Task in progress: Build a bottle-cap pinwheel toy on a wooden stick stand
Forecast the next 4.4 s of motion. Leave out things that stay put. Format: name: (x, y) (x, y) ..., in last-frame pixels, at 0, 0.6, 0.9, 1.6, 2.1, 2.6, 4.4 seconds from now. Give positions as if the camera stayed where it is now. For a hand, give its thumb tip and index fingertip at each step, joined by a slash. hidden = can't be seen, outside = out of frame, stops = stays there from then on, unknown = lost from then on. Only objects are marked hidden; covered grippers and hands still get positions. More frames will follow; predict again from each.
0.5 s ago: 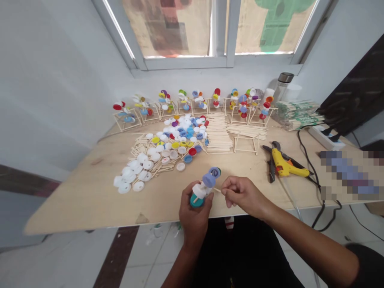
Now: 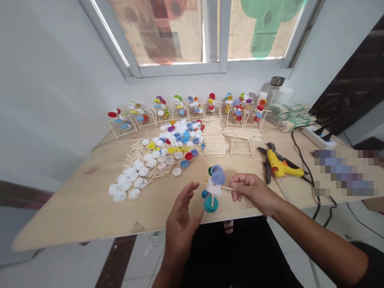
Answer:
bottle-cap pinwheel: (214, 188) (223, 184) (223, 185) (225, 187) (227, 181) (229, 177) (229, 171)
wooden axle stick: (221, 187) (230, 183) (229, 183) (228, 187) (233, 181) (235, 178) (236, 173)
left hand: (202, 207)/(191, 185) (203, 186)/(203, 181) (211, 188)/(215, 193) (222, 197)/(220, 197) (209, 216)/(205, 225) (125, 252)/(126, 254) (161, 280)/(166, 272)
right hand: (229, 184)/(231, 190) (239, 179)/(240, 185) (239, 180)/(240, 186) (238, 185)/(239, 189) (242, 179)/(244, 184) (244, 177)/(245, 180) (243, 173)/(245, 176)

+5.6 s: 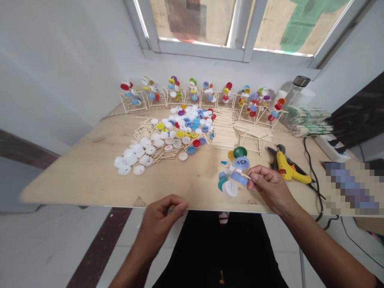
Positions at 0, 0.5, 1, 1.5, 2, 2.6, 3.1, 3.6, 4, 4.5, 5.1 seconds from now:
bottle-cap pinwheel: (233, 170) (235, 168) (238, 163) (234, 171) (242, 165) (235, 170) (233, 178) (237, 176) (246, 174) (255, 165) (260, 154)
wooden axle stick: (240, 173) (240, 168) (244, 166) (242, 174) (250, 169) (241, 173) (238, 179) (240, 177) (248, 173) (255, 163) (260, 153)
right hand: (251, 174)/(249, 177) (252, 170)/(252, 174) (254, 168)/(253, 170) (253, 176)/(250, 178) (259, 171)/(255, 173) (253, 175)/(250, 178) (251, 180)/(248, 184) (253, 177)/(248, 181) (256, 176)/(252, 177) (263, 169)/(260, 171) (269, 157)/(267, 161)

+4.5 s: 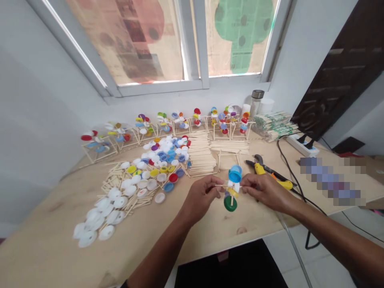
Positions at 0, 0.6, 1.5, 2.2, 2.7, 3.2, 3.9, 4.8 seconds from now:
bottle-cap pinwheel: (233, 188) (236, 174) (231, 148) stops
wooden axle stick: (233, 186) (236, 173) (230, 149) stops
left hand: (222, 189)/(224, 187) (225, 175)/(223, 175) (218, 150)/(219, 150) (218, 150)/(219, 151) (217, 153)/(218, 153) (217, 161)/(220, 161) (220, 156)/(220, 149) (218, 151)/(221, 149)
right hand: (243, 190)/(241, 192) (246, 174)/(246, 178) (242, 149)/(240, 150) (242, 150)/(240, 151) (244, 150)/(239, 149) (244, 150)/(240, 148) (247, 152)/(243, 148) (243, 150)/(240, 149)

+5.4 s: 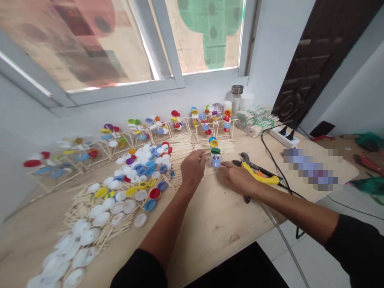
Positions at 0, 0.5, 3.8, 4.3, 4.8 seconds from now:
bottle-cap pinwheel: (215, 152) (214, 152) (215, 161) stops

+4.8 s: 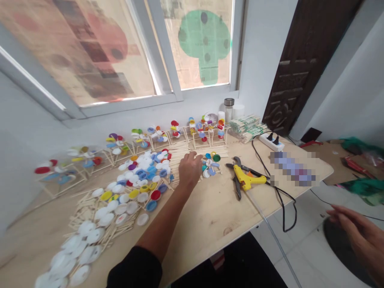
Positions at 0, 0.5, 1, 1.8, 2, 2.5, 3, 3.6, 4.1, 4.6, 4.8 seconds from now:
left hand: (199, 162)/(203, 158) (199, 163)/(203, 158) (202, 161)/(204, 157) (195, 163)/(197, 154) (195, 163)/(198, 156) (199, 165)/(202, 164) (200, 170)/(203, 176) (200, 170)/(203, 177) (203, 167)/(206, 174) (204, 164)/(207, 168) (201, 162)/(204, 162)
right hand: (340, 217)/(331, 207) (226, 167)/(219, 157) (217, 167)/(211, 156) (215, 163)/(209, 155) (215, 161)/(208, 153) (215, 161)/(208, 153) (213, 166)/(205, 159) (217, 171)/(207, 153) (223, 164)/(219, 166) (221, 159)/(218, 162) (220, 157)/(216, 159)

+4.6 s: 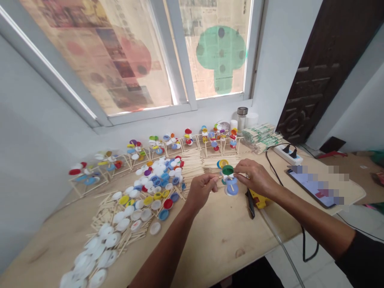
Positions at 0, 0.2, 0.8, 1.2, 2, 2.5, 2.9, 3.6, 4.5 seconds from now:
bottle-cap pinwheel: (227, 176) (227, 173) (224, 165) (247, 153) (288, 160) (298, 161) (297, 161) (296, 162) (282, 158)
wooden axle stick: (227, 175) (225, 171) (224, 165) (250, 153) (292, 162) (303, 164) (302, 163) (301, 164) (286, 159)
wooden stick stand: (222, 179) (222, 179) (222, 179) (220, 177) (232, 160) (248, 147) stops
left hand: (218, 178)/(220, 182) (215, 176)/(217, 175) (207, 174)/(208, 169) (210, 173)/(213, 166) (222, 156)/(223, 154) (239, 147)/(241, 146) (238, 148)/(240, 147) (233, 153)/(235, 152) (234, 160)/(233, 158)
right hand: (235, 174)/(232, 176) (234, 171)/(230, 173) (230, 165)/(227, 167) (252, 154)/(253, 160) (292, 163)/(287, 166) (302, 165)/(298, 168) (300, 163)/(297, 168) (300, 165)/(296, 168) (285, 161)/(282, 164)

